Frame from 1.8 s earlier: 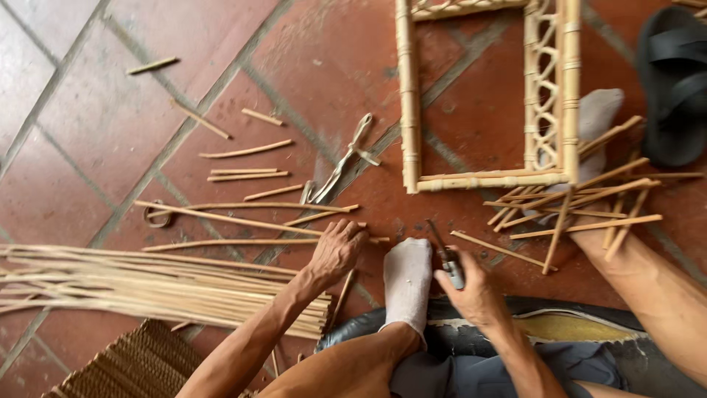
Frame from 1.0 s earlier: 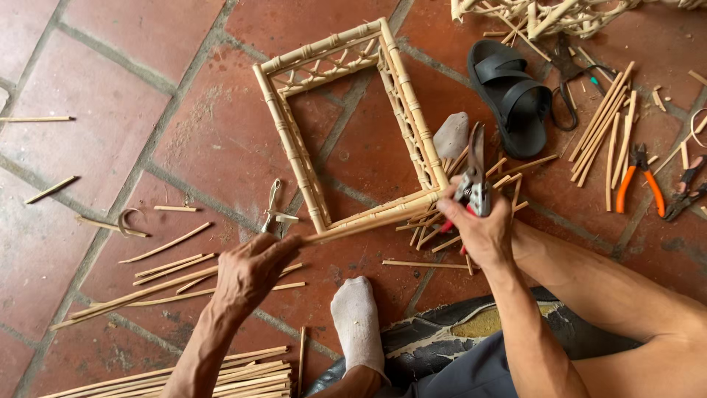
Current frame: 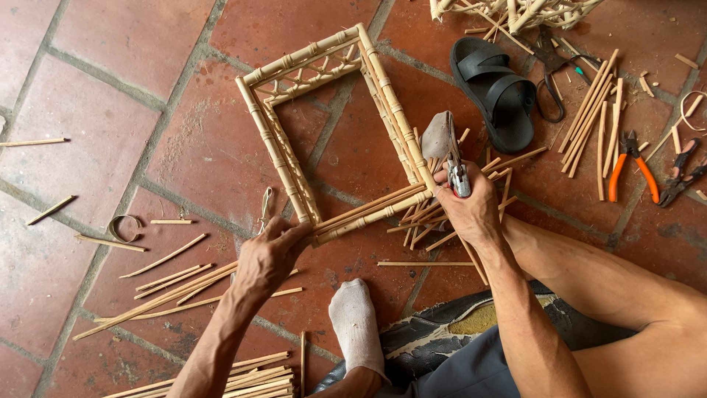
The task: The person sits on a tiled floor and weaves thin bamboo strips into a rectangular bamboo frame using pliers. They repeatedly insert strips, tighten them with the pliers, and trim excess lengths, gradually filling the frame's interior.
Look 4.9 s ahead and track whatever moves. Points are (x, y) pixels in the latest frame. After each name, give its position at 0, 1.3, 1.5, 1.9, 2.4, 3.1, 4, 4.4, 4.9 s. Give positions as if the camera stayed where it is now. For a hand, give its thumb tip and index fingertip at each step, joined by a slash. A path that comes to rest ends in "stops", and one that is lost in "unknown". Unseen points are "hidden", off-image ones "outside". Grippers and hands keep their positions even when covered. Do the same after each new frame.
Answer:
red-handled pruning shears: (457, 174) (443, 164) (443, 165) (408, 273) (423, 278) (455, 227) (442, 162) (444, 163) (470, 194)
pair of thin bamboo strips: (256, 252) (267, 252) (269, 250) (316, 263) (325, 265) (290, 275) (321, 228) stops
left hand: (310, 238)/(313, 228) (309, 239)/(302, 235) (308, 236)/(302, 234) (377, 243)/(365, 239) (410, 251)/(399, 244) (369, 257)/(377, 244) (306, 236)/(304, 224) (308, 240)/(301, 234) (303, 240)/(296, 236)
right hand: (437, 188)/(443, 176) (421, 184)/(433, 174) (424, 181)/(437, 172) (394, 288)/(397, 261) (407, 284)/(411, 275) (429, 234)/(432, 233) (420, 186)/(429, 173) (420, 186)/(433, 168) (439, 197)/(446, 187)

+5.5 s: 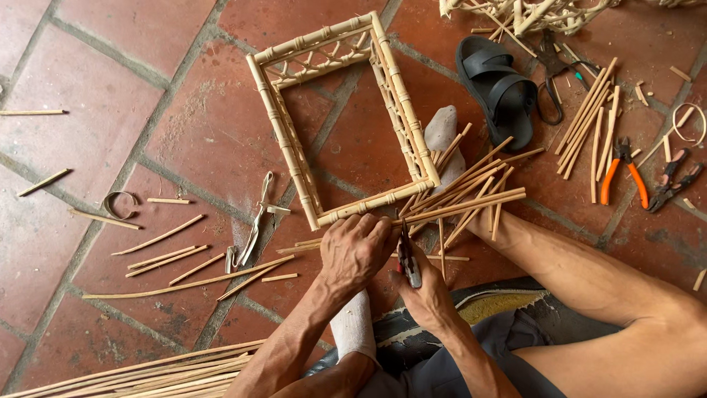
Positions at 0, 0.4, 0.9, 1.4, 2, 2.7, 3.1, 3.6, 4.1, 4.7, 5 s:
red-handled pruning shears: (408, 261) (417, 269) (416, 262) (389, 273) (396, 275) (394, 276) (376, 254) (457, 190) (469, 167) (453, 161) (451, 158)
pair of thin bamboo strips: (403, 221) (360, 247) (161, 236) stops
pair of long bamboo strips: hidden hidden hidden hidden (66, 369) (79, 376) (164, 326) (225, 266) (230, 236) (224, 244) (211, 243)
left hand: (397, 230)/(386, 222) (396, 255)/(391, 238) (174, 256)/(162, 243) (223, 369)/(225, 365) (220, 336)/(210, 317) (189, 337)/(196, 326) (249, 298)/(255, 280) (264, 265)/(281, 242) (280, 228)/(292, 212) (281, 229)/(292, 215) (288, 224)/(299, 211)
right hand: (393, 274)/(398, 258) (398, 279)/(401, 275) (396, 270)/(401, 256) (376, 285)/(383, 274) (382, 289)/(390, 280) (380, 289)/(389, 278) (351, 270)/(355, 242) (429, 197)/(433, 187) (442, 175)/(452, 162) (433, 175)/(445, 168) (430, 171)/(440, 171)

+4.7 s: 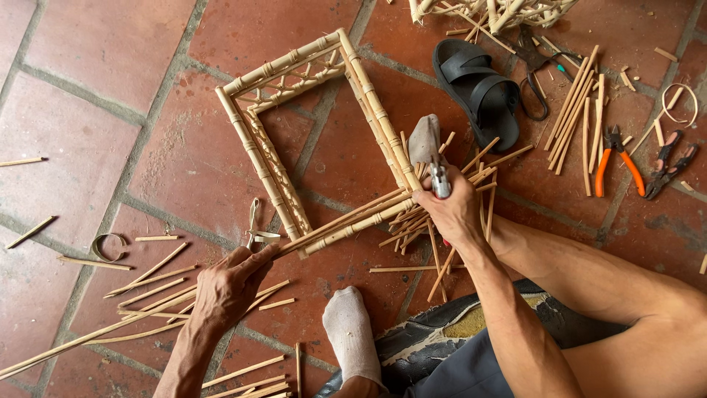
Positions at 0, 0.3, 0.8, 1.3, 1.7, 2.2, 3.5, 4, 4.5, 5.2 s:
red-handled pruning shears: (437, 175) (435, 174) (434, 169) (437, 179) (379, 283) (410, 284) (432, 171) (427, 170) (433, 176) (401, 286)
pair of long bamboo strips: (210, 287) (196, 290) (189, 294) (182, 299) (241, 292) (211, 288) (200, 278) (202, 289) (205, 287) (262, 281)
left hand: (268, 264)/(278, 248) (273, 261)/(283, 246) (286, 254)/(288, 243) (297, 254)/(290, 246) (338, 257)/(329, 251) (391, 255)/(388, 232) (279, 256)/(282, 241) (292, 257)/(284, 252) (295, 255)/(283, 257) (386, 258)/(367, 250)
right hand: (419, 191)/(431, 182) (415, 188)/(425, 187) (411, 192)/(421, 173) (418, 189)/(428, 181) (368, 292)/(370, 261) (393, 285)/(395, 282) (410, 192)/(424, 181) (406, 193)/(418, 181) (415, 191)/(428, 187) (383, 298)/(391, 269)

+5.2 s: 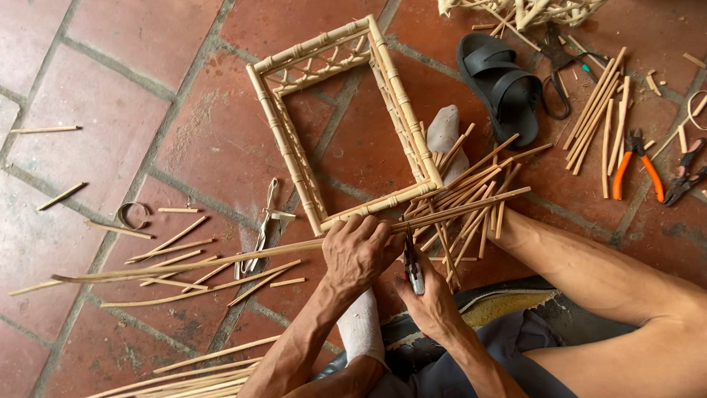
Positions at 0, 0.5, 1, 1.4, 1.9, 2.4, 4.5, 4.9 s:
red-handled pruning shears: (413, 268) (424, 272) (419, 239) (452, 169) (449, 153) (448, 155) (477, 199) (443, 160)
pair of long bamboo strips: (282, 249) (239, 252) (240, 275) (263, 247) (261, 238) (268, 239) (324, 240) (291, 226)
left hand: (401, 236)/(384, 227) (416, 237)/(399, 228) (388, 261)/(379, 248) (299, 244)/(303, 229) (307, 223)/(310, 211) (313, 228)/(306, 223) (322, 244)/(329, 235) (299, 228)/(305, 219)
right hand: (394, 278)/(404, 251) (407, 276)/(412, 262) (399, 254)/(400, 247) (434, 184)/(440, 180) (428, 180)/(438, 164) (427, 180)/(439, 164) (447, 207)/(451, 201) (429, 179)/(446, 171)

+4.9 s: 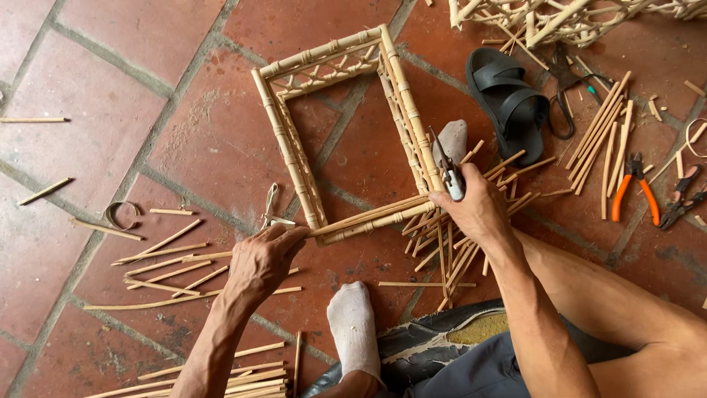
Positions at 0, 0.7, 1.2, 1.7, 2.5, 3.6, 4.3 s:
red-handled pruning shears: (451, 177) (458, 172) (456, 174) (414, 283) (436, 282) (399, 292) (400, 288)
pair of long bamboo strips: (293, 238) (305, 239) (310, 240) (354, 230) (306, 289) hidden hidden
short bamboo strip: hidden hidden hidden hidden hidden (97, 235) (84, 244)
left hand: (301, 241)/(308, 231) (311, 246)/(309, 237) (312, 247)/(306, 240) (340, 245)/(337, 241) (355, 290)/(365, 277) (194, 371)/(195, 381) (119, 261)/(116, 252)
right hand: (436, 195)/(453, 188) (433, 197)/(441, 181) (432, 196)/(443, 182) (401, 294)/(409, 257) (413, 290)/(413, 283) (387, 304)/(394, 298) (387, 300)/(393, 293)

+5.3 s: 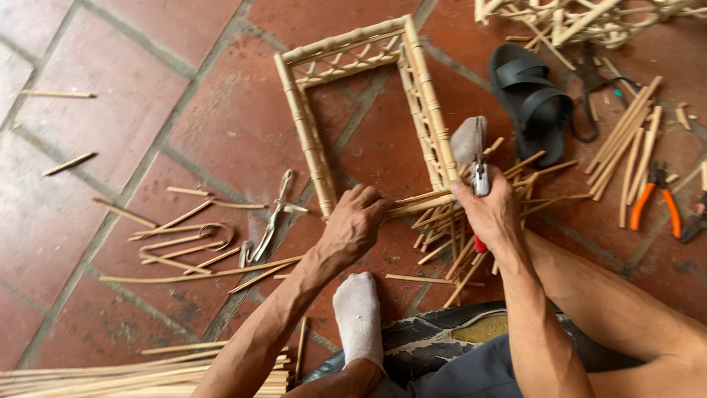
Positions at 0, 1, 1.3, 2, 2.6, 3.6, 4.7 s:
red-handled pruning shears: (481, 174) (472, 165) (501, 227) (473, 277) (399, 299) (398, 292) (406, 285)
short bamboo strip: (387, 207) (377, 212) (396, 202) (514, 215) hidden hidden hidden
long curved bamboo strip: (201, 276) (201, 276) (201, 276) (201, 276) (201, 276) (175, 279) (325, 230)
left hand: (382, 209)/(392, 204) (331, 231)/(329, 223) (330, 241)/(328, 234) (468, 238)/(471, 230) (258, 298)/(233, 271) (171, 284)/(172, 279) (339, 230)/(334, 225)
right hand: (455, 185)/(465, 187) (448, 183)/(460, 178) (476, 227)/(479, 219) (451, 277)/(459, 269) (383, 309)/(390, 278) (383, 303)/(388, 287) (387, 301)/(395, 302)

